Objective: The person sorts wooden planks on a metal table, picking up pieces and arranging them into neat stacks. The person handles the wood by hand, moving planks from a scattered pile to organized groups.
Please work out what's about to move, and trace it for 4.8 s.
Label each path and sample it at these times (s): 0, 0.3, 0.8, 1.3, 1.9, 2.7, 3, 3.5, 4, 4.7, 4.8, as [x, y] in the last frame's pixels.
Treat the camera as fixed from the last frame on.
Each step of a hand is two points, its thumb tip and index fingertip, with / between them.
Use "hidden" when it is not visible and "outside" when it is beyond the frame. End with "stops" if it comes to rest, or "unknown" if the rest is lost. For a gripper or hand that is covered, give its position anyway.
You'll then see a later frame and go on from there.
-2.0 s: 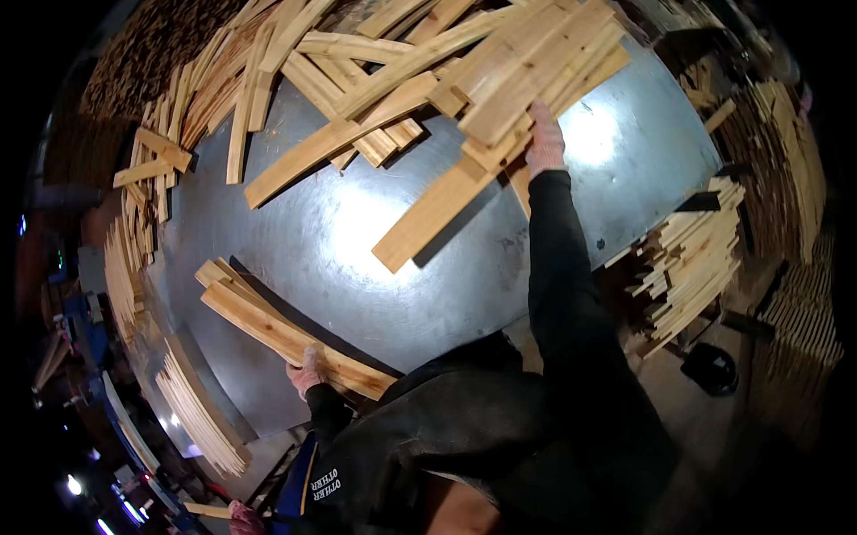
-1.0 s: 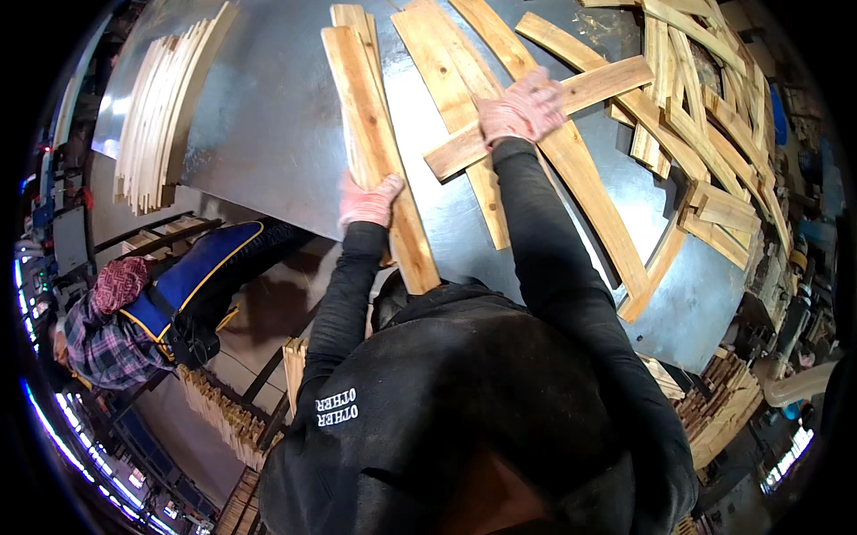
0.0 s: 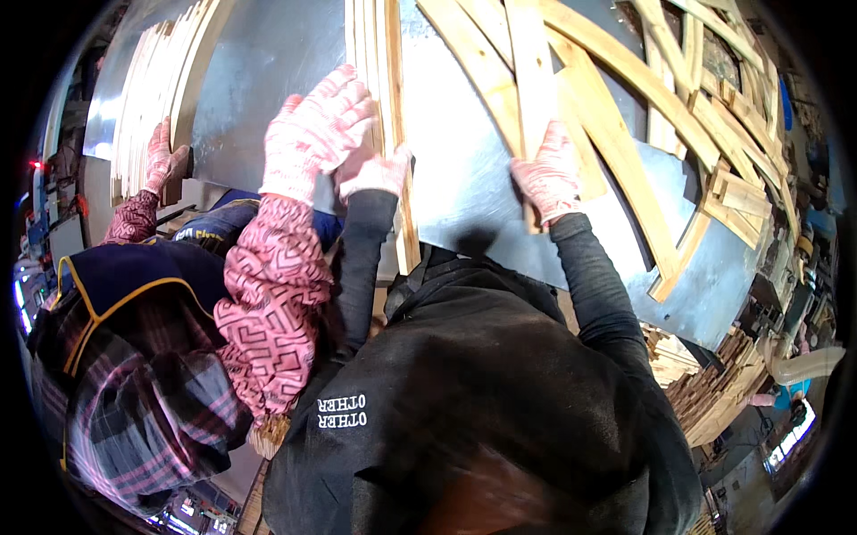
bundle of pale wooden planks: hidden [495, 137] [482, 127] [501, 136] [447, 122] [417, 90] [346, 19] stops
wide pale wooden plank: [506, 47] [506, 47] [513, 96] hidden hidden hidden hidden hidden hidden hidden hidden
long pale wooden plank: [619, 154] [619, 154] [619, 154] [619, 154] [558, 72] [460, 114] [435, 117] hidden hidden hidden hidden
long tan wooden plank: [636, 74] [636, 74] [636, 74] [636, 74] [636, 74] [636, 74] [636, 74] [586, 91] [422, 44] [419, 5] [419, 5]
pair of wooden planks: hidden hidden hidden hidden hidden [664, 72] [664, 72] [664, 72] [650, 65] [813, 172] [797, 158]
small bundle of wooden planks: hidden hidden hidden hidden hidden hidden hidden [650, 58] [650, 58] [629, 32] [598, 12]
left hand: [380, 117]/[325, 99] [431, 108]/[382, 77] [438, 158]/[452, 154] [474, 186]/[461, 163] [436, 172]/[415, 167] [414, 157]/[410, 143] [418, 118]/[433, 105] [571, 167]/[562, 149] [391, 131]/[374, 115] [588, 82]/[554, 42] [547, 57]/[519, 32]
right hand: [510, 157]/[556, 120] [463, 180]/[481, 127] [525, 162]/[555, 122] [502, 203]/[497, 186] [562, 129]/[592, 89] [445, 160]/[474, 129] [549, 72]/[564, 39] [588, 77]/[577, 74] [623, 73]/[646, 55] unknown

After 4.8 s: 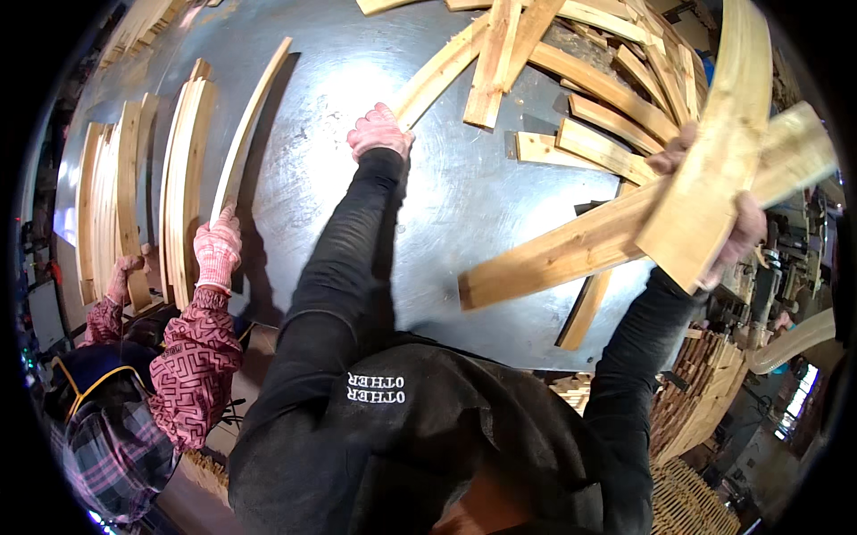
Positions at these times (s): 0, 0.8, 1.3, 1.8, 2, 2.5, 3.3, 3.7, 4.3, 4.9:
pair of wooden planks: [696, 187] [502, 139] [471, 132] [375, 155] hidden hidden hidden hidden hidden hidden
small bundle of wooden planks: [439, 74] [335, 74] [390, 112] [355, 164] [333, 163] [246, 169] [243, 193] stops
brown wooden plank: hidden [464, 44] [464, 44] [464, 44] [464, 44] [403, 45] [585, 101] [544, 127] [466, 159] [414, 171]
golden wooden plank: hidden [499, 63] [499, 63] [499, 63] [499, 63] [499, 63] [521, 84] [424, 188] [388, 181] [170, 158]
left hand: [410, 133]/[379, 113] [374, 161]/[324, 140] [388, 208]/[404, 195] [364, 279]/[330, 232] [357, 260]/[303, 240] [261, 274]/[218, 250] [458, 128]/[452, 92] [375, 280]/[414, 261] [404, 265]/[414, 248] [185, 222]/[176, 227]
right hand: [751, 207]/[700, 126] [491, 172]/[474, 157] [444, 161]/[450, 156] [354, 150]/[379, 146] [341, 111]/[377, 70] [471, 124]/[476, 74] [614, 152]/[574, 155] [529, 215]/[538, 202] [436, 248]/[464, 212] [426, 263]/[450, 217]

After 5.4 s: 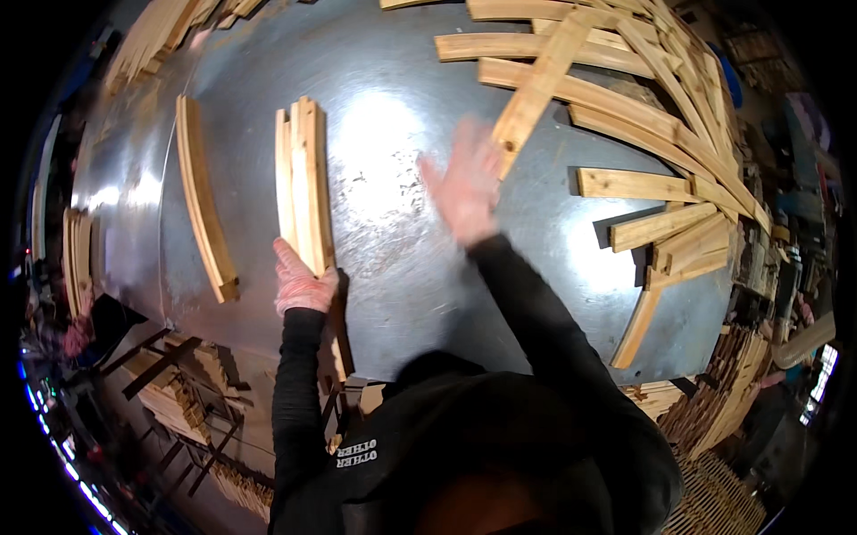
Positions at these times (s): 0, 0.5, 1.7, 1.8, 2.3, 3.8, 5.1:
small bundle of wooden planks: [305, 221] [308, 221] [333, 215] [315, 278] stops
wooden plank with dark knot: [538, 91] [443, 189] hidden hidden hidden hidden hidden
bunch of broad wooden planks: hidden hidden hidden hidden [561, 156] [467, 306] [446, 239]
bunch of tan wooden planks: hidden hidden hidden hidden hidden [618, 269] [493, 236]
left hand: [331, 269]/[270, 239] [435, 236]/[441, 220] [322, 223]/[298, 205] [462, 152]/[443, 99] [541, 184]/[534, 153] [477, 349]/[481, 319] [470, 282]/[449, 266]
right hand: [433, 168]/[470, 135] [471, 234]/[467, 208] [572, 209]/[587, 196] [676, 239]/[695, 258] [661, 266]/[683, 291] [625, 329]/[587, 295] [499, 310]/[488, 288]

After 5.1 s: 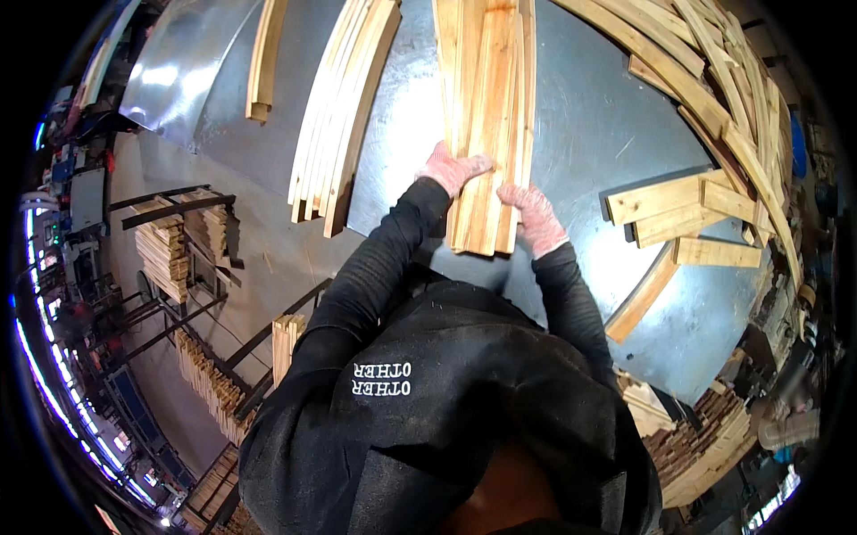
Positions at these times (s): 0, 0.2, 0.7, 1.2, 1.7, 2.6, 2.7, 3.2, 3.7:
bunch of broad wooden planks: [471, 120] [464, 121] [399, 94] [389, 118] stops
bunch of tan wooden planks: [516, 120] [528, 122] [533, 130] [456, 74] [449, 90] [443, 92] [445, 99] [434, 139] [479, 120]
reddish wooden plank: hidden hidden hidden [332, 59] [280, 61] [277, 84] [278, 88] [280, 118] [467, 88]
left hand: [483, 160]/[468, 150] [472, 156]/[455, 138] [405, 156]/[370, 117] [340, 112]/[318, 102] [275, 84]/[253, 70] [297, 98]/[278, 90] [300, 93]/[277, 90] [270, 113]/[266, 103] [464, 209]/[431, 155]
right hand: [504, 192]/[499, 176] [520, 194]/[516, 177] [535, 188]/[504, 175] [441, 163]/[456, 156] [404, 173]/[433, 163] [408, 171]/[423, 163] [409, 171]/[424, 164] [416, 179]/[431, 167] [457, 161]/[479, 142]

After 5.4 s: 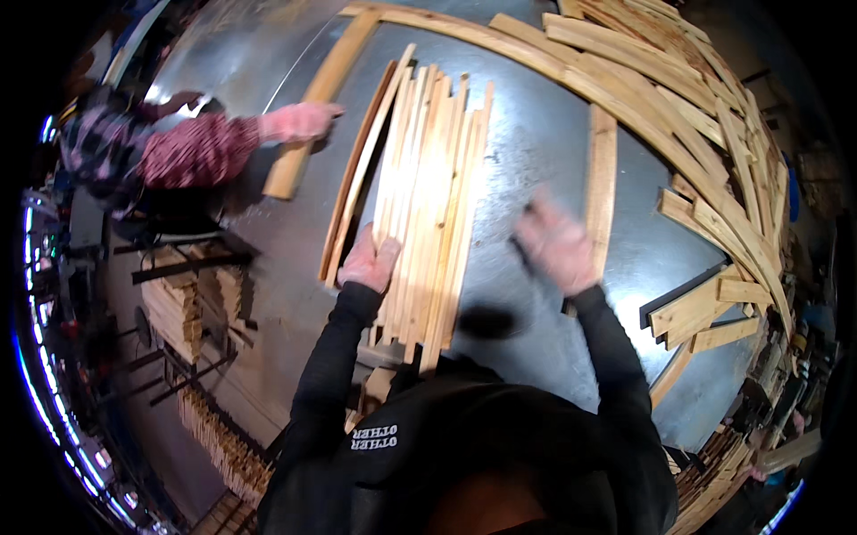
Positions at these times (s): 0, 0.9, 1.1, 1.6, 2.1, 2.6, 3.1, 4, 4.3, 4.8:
grained wooden plank: [599, 201] [599, 201] [599, 201] [599, 201] [537, 205] [558, 266] [505, 241] hidden hidden hidden
pair of long wooden planks: [489, 40] [373, 0] [391, 9] [577, 144] [599, 254] [547, 250] hidden hidden hidden hidden
tan wooden plank: hidden hidden hidden hidden hidden [611, 167] [584, 212] [569, 229] stops
knotted wooden plank: hidden hidden hidden hidden hidden [644, 224] [644, 224] [576, 250] [572, 247] [592, 246]
pinkish wooden plank: hidden hidden hidden hidden hidden [700, 259] [700, 259] [700, 259] [696, 223] [629, 255]
left hand: [396, 242]/[380, 222] [485, 268]/[503, 276] [507, 286]/[521, 286] [477, 241]/[497, 243] [549, 273]/[528, 222] [543, 292]/[523, 262] [492, 286]/[457, 247] [566, 284]/[568, 298] [583, 304]/[574, 300] [596, 296]/[591, 297]
right hand: [522, 225]/[539, 192] [435, 5]/outside [433, 24]/outside [590, 190]/[599, 179] [600, 307]/[584, 304] [531, 251]/[541, 249] [561, 282]/[569, 250] [602, 269]/[612, 252] [673, 269]/[686, 263] [693, 253]/[707, 247]

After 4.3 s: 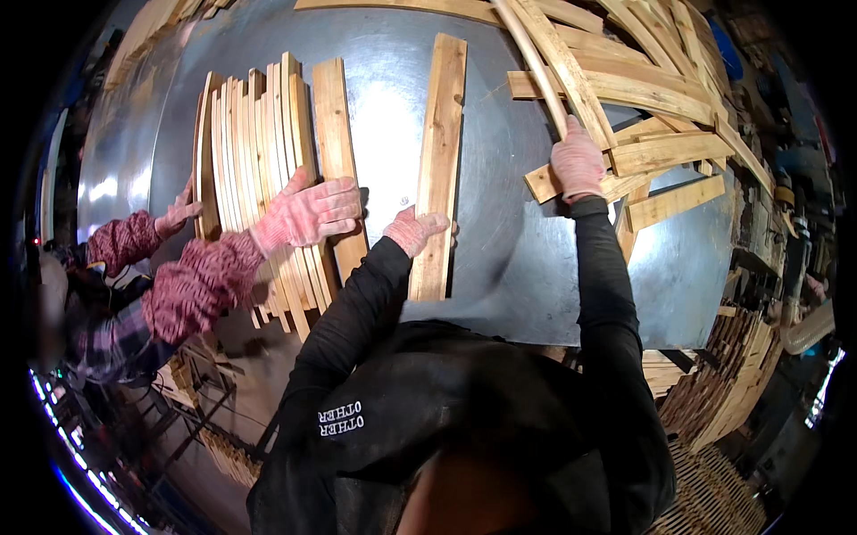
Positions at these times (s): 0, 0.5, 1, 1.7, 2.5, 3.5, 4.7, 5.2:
knotted wooden plank: [438, 167] [457, 157] [458, 154] [412, 158] hidden hidden hidden hidden
pinkish wooden plank: [538, 74] [447, 144] [452, 148] [405, 171] hidden hidden hidden hidden
pale wooden plank: [569, 70] [558, 53] [480, 131] [422, 158] hidden hidden hidden hidden
wooden plank with dark knot: hidden hidden hidden [631, 95] [591, 198] [638, 386] hidden hidden
left hand: [447, 218]/[446, 218] [458, 204]/[461, 208] [439, 194]/[454, 184] [444, 212]/[435, 203] [446, 162]/[393, 128] [394, 136]/[367, 125] [328, 251]/[340, 227] [290, 66]/[254, 62]
right hand: [556, 141]/[571, 128] [575, 114]/[592, 101] [458, 230]/[481, 194] [430, 261]/[452, 194] [503, 302]/[517, 297] [639, 378]/[629, 390] [464, 83]/[439, 26] [526, 171]/[491, 140]

